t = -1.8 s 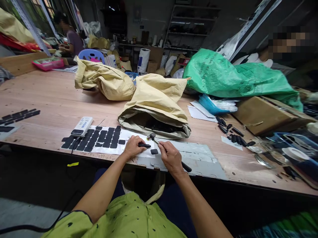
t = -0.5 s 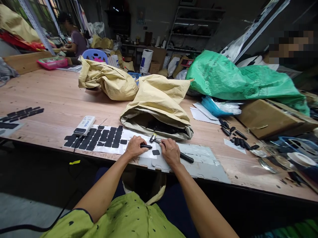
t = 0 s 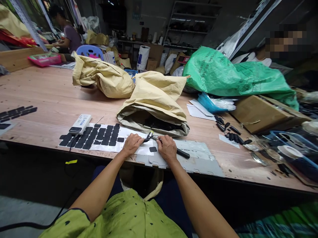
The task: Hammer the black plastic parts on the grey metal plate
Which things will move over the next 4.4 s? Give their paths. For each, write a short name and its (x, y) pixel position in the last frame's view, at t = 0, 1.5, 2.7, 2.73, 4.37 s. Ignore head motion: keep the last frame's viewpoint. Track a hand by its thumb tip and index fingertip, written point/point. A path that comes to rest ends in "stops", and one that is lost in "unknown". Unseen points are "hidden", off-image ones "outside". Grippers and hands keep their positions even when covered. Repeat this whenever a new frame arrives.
black plastic part: hidden hidden (142, 142) (142, 141) (148, 172)
left hand: (143, 138)/(142, 144) (145, 121)/(144, 121) (144, 144)/(144, 141) (144, 144)/(144, 141) (148, 172)/(150, 169)

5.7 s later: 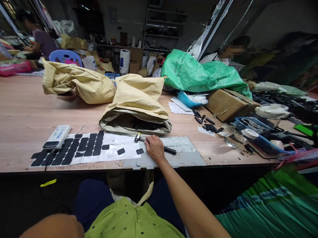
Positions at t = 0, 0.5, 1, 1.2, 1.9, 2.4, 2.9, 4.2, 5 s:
small hammer with black handle: (155, 144) (156, 145) (156, 145) (156, 145) (157, 146) (150, 153) (152, 156) (156, 145) (156, 145)
black plastic part: hidden hidden hidden (128, 128) (129, 146) (128, 146) (128, 146) (138, 185) hidden
right hand: (146, 141)/(146, 140) (146, 141)/(146, 140) (147, 141)/(146, 140) (147, 141)/(146, 140) (147, 141)/(146, 140) (140, 147)/(138, 145) (143, 148)/(141, 146) (146, 141)/(146, 140) (146, 141)/(146, 140)

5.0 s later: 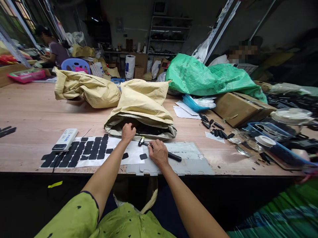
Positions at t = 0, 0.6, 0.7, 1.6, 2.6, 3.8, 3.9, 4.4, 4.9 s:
small hammer with black handle: (160, 150) (160, 150) (160, 150) (160, 151) (152, 163) (163, 150) stops
black plastic part: hidden (132, 142) (133, 148) (135, 150) (131, 149) (134, 154) (138, 166) hidden hidden
left hand: (134, 128)/(134, 128) (131, 144)/(132, 142) (132, 150)/(133, 147) (135, 153)/(134, 148) (134, 152)/(134, 149) (134, 155)/(134, 155) (137, 167)/(137, 166) (140, 204)/(142, 190) (141, 129)/(137, 130)
right hand: (150, 146)/(150, 145) (150, 146)/(150, 145) (150, 146)/(150, 145) (151, 147)/(152, 146) (143, 155)/(142, 153) (155, 145)/(155, 145) stops

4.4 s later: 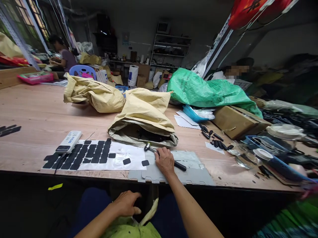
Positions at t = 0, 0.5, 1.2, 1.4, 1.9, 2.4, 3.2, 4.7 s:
small hammer with black handle: (165, 157) (165, 157) (165, 157) (166, 157) (161, 162) (155, 168) (163, 156) (162, 154)
left hand: (140, 213)/(143, 199) (143, 135)/(139, 136) (138, 160)/(137, 156) stops
right hand: (157, 152)/(157, 151) (157, 152)/(157, 151) (157, 152)/(157, 152) (157, 153)/(157, 151) (153, 155)/(151, 154) (146, 160)/(144, 159) (154, 150)/(154, 150) (154, 150)/(154, 150)

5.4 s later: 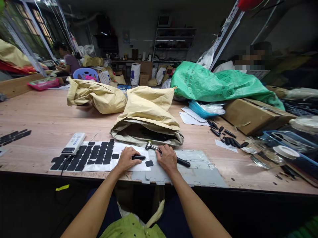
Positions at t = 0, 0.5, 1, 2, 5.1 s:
small hammer with black handle: (168, 155) (164, 166) (163, 169) (170, 156) (171, 157)
right hand: (158, 150)/(158, 149) (153, 156)/(152, 156) (152, 159)/(151, 160) (161, 151)/(161, 151) (161, 152)/(160, 150)

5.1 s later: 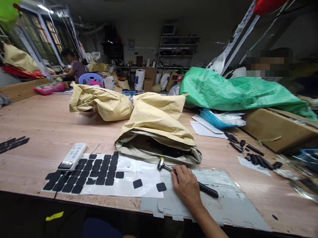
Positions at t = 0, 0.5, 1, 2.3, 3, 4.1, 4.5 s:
small hammer with black handle: (187, 179) (187, 178) (189, 182) (188, 180) (186, 189) (187, 188) (187, 178)

